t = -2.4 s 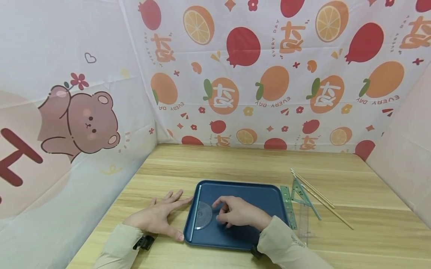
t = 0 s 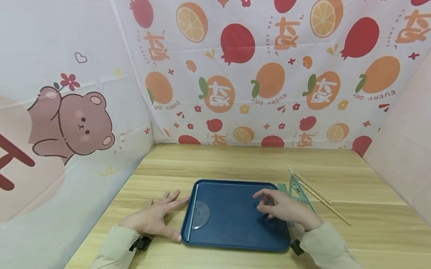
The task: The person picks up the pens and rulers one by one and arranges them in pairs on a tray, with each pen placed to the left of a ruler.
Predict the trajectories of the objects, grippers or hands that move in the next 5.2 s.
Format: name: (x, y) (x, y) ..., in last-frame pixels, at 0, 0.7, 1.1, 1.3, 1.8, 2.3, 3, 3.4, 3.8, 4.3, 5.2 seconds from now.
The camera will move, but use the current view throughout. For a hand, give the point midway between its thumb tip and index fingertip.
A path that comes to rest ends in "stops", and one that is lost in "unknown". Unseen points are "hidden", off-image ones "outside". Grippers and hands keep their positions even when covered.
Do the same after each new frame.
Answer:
right hand: (244, 204) (260, 198) (272, 193) (279, 191) (289, 190) (295, 191) (294, 196) stops

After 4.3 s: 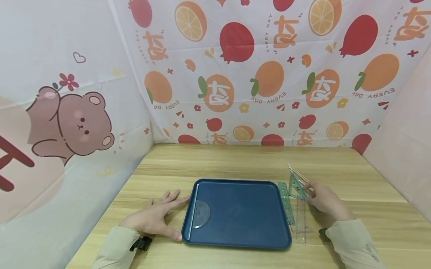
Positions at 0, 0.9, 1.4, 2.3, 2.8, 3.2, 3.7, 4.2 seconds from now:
teal pen: (303, 191) (303, 191) (303, 191) (299, 189) (295, 187) (290, 185) (287, 185) (279, 186)
right hand: (295, 196) (295, 197) (293, 196) (290, 192) (284, 189) (280, 185) (276, 186) (269, 187)

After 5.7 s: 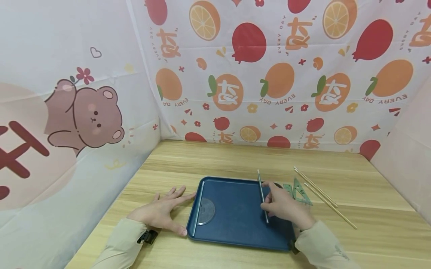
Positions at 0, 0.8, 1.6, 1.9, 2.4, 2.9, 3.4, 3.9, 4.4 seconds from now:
teal pen: (263, 196) (250, 202) (238, 208) (236, 210) (232, 211) (228, 212) (225, 211) (221, 212) (219, 211)
right hand: (250, 197) (237, 202) (224, 209) (220, 210) (216, 211) (212, 212) (209, 212) (206, 213) (204, 213)

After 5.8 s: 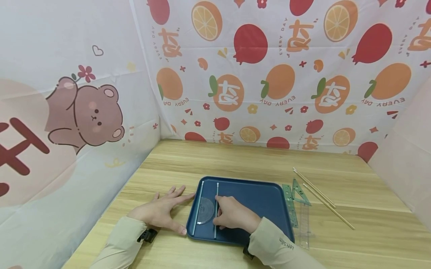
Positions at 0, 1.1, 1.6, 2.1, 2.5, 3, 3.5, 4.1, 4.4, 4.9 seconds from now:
right hand: (202, 210) (203, 210) (214, 209) (228, 208) (242, 207) (254, 207) (261, 207) (273, 206) (276, 206) (278, 210)

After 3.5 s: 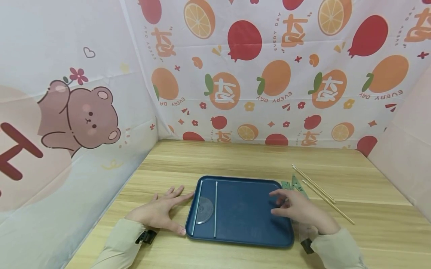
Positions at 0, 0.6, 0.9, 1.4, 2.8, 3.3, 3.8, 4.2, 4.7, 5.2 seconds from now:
right hand: (259, 205) (271, 204) (275, 204) (277, 208) (285, 209) (286, 211) (285, 210) (284, 210) (285, 207) (286, 206)

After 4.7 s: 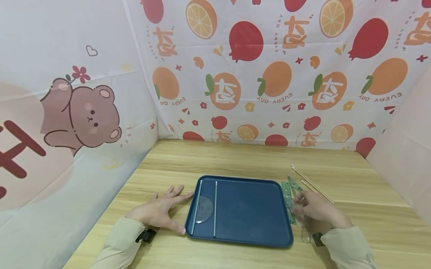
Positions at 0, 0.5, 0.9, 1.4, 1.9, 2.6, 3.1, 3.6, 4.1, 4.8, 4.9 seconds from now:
clear plastic triangle ruler: (297, 209) (299, 210) (300, 210) (301, 209) (300, 207) (298, 204) (293, 201) (283, 198) (267, 197) (251, 199) (249, 200)
right hand: (284, 207) (286, 206) (287, 207) (288, 207) (287, 208) (285, 198) (279, 193) (270, 188) (256, 188) (239, 191) (237, 192)

